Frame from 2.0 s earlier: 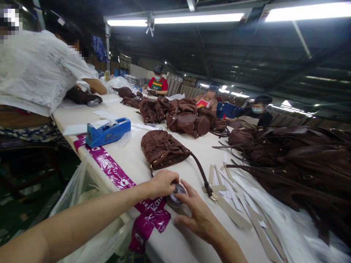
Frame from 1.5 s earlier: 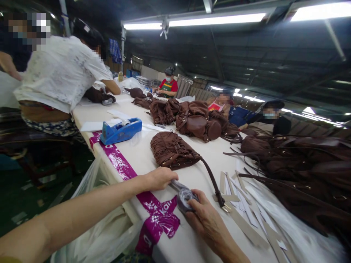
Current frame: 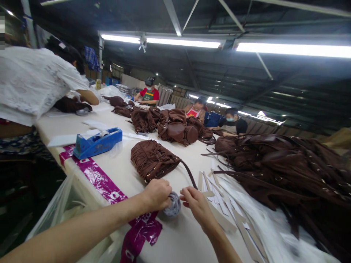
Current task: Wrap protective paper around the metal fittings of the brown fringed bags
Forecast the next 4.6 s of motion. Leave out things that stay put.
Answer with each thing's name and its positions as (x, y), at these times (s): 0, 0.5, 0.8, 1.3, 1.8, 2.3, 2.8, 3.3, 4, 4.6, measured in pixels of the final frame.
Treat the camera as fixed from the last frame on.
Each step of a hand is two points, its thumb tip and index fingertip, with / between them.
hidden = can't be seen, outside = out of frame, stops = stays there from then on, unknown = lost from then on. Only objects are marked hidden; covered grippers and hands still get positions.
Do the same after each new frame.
coiled strap in translucent wrap: (172, 205) (165, 206) (163, 196) (151, 190) (158, 191) (155, 192) (152, 195) (153, 197) (154, 196) (155, 192)
cardboard strip: (208, 194) (208, 194) (208, 194) (208, 194) (197, 193) (173, 196) (163, 202) (161, 203) hidden hidden
left hand: (169, 198)/(167, 196) (165, 194)/(170, 193) (160, 189)/(167, 184) (154, 199)/(150, 197) (158, 191)/(154, 191) (155, 184)/(158, 193) (151, 187)/(153, 196) (152, 189)/(155, 198) (154, 198)/(152, 209) (152, 196)/(153, 201)
right hand: (178, 190)/(178, 197) (172, 191)/(169, 206) (170, 194)/(166, 198) (146, 207)/(150, 208) (207, 193)/(205, 195) (181, 199)/(188, 210) (170, 206)/(175, 215) (166, 205)/(168, 213) (155, 199)/(157, 206) (155, 191)/(153, 204)

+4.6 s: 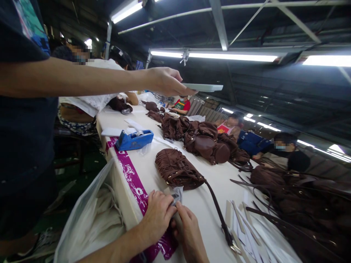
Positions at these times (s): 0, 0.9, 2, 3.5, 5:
coiled strap in translucent wrap: (177, 202) (177, 199) (174, 206) (177, 210) (188, 212)
left hand: (174, 206)/(174, 211) (173, 206)/(179, 179) (175, 209)/(178, 202) (173, 214)/(176, 215) (186, 210)/(188, 212)
right hand: (178, 201)/(173, 213) (181, 208)/(176, 212) (177, 210)/(178, 215) (180, 208)/(179, 215) (195, 214)/(188, 218)

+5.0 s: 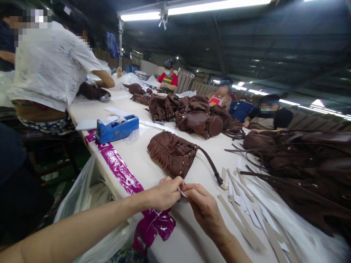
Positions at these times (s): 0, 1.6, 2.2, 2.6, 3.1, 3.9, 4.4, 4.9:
coiled strap in translucent wrap: (181, 192) hidden hidden hidden (188, 184) (190, 193) (192, 197) (193, 196)
right hand: (188, 193)/(182, 198) outside unknown

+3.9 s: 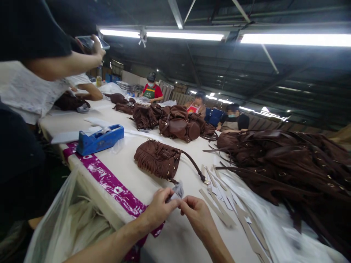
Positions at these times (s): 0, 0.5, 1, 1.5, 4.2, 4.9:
brown fringed bag: (159, 159) (159, 159) (159, 159) (159, 159) (163, 142) (161, 143)
coiled strap in translucent wrap: (177, 193) (178, 196) (179, 195) (181, 201) hidden (116, 158)
translucent protective paper sleeve: hidden hidden hidden hidden (263, 221) (259, 212)
left hand: (177, 199)/(174, 202) (182, 200)/(176, 204) (181, 201)/(177, 206) (184, 211)/(181, 211) (172, 158)/(169, 163) (182, 170)/(179, 174)
right hand: (178, 200)/(181, 213) (181, 208)/(183, 201) (183, 207)/(185, 208) (184, 206)/(186, 211) (261, 211)/(264, 214) (261, 199)/(259, 206)

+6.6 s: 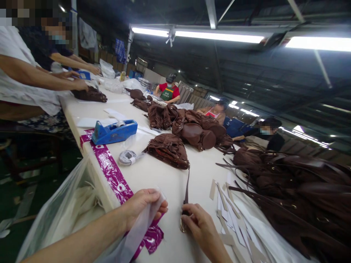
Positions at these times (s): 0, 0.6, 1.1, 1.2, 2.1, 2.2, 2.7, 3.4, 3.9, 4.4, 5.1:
brown fringed bag: (168, 150) (166, 153) (166, 156) (167, 155) stops
translucent protective paper sleeve: (140, 228) (113, 241) (126, 228) (129, 224) (121, 246) (120, 246) (130, 240) (131, 242) (139, 239) (141, 240) (143, 240)
left hand: (163, 196)/(161, 199) (152, 216)/(153, 206) (150, 218)/(150, 211) (146, 208)/(141, 211) (156, 209)/(152, 218) (155, 210)/(151, 217) (153, 207)/(159, 191) (152, 216)/(149, 223) (155, 228)/(150, 228) (155, 227)/(148, 228) (157, 229)/(152, 230)
right hand: (184, 216)/(181, 212) (166, 198)/(161, 202) (155, 212)/(153, 211) (159, 210)/(156, 209) (146, 233)/(147, 229) (148, 234)/(148, 230) (160, 226)/(158, 217) (163, 215)/(162, 206) (167, 211)/(168, 207) (169, 211)/(170, 208) (164, 214)/(166, 211)

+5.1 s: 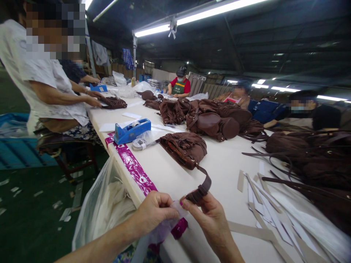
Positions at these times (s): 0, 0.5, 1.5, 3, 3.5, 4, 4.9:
translucent protective paper sleeve: (166, 224) (168, 223) (167, 225) (167, 249) (168, 250) (165, 251) (164, 247)
left hand: (178, 216)/(174, 216) (179, 215)/(175, 216) (178, 213)/(176, 215) (187, 211)/(193, 222) (185, 212)/(176, 215) (183, 213)/(174, 215) (183, 228)/(181, 224)
right hand: (183, 201)/(185, 199) (186, 200)/(188, 198) (185, 202)/(186, 200) (188, 202)/(190, 206) (186, 201)/(189, 206) (188, 198)/(189, 201) (182, 214)/(188, 205)

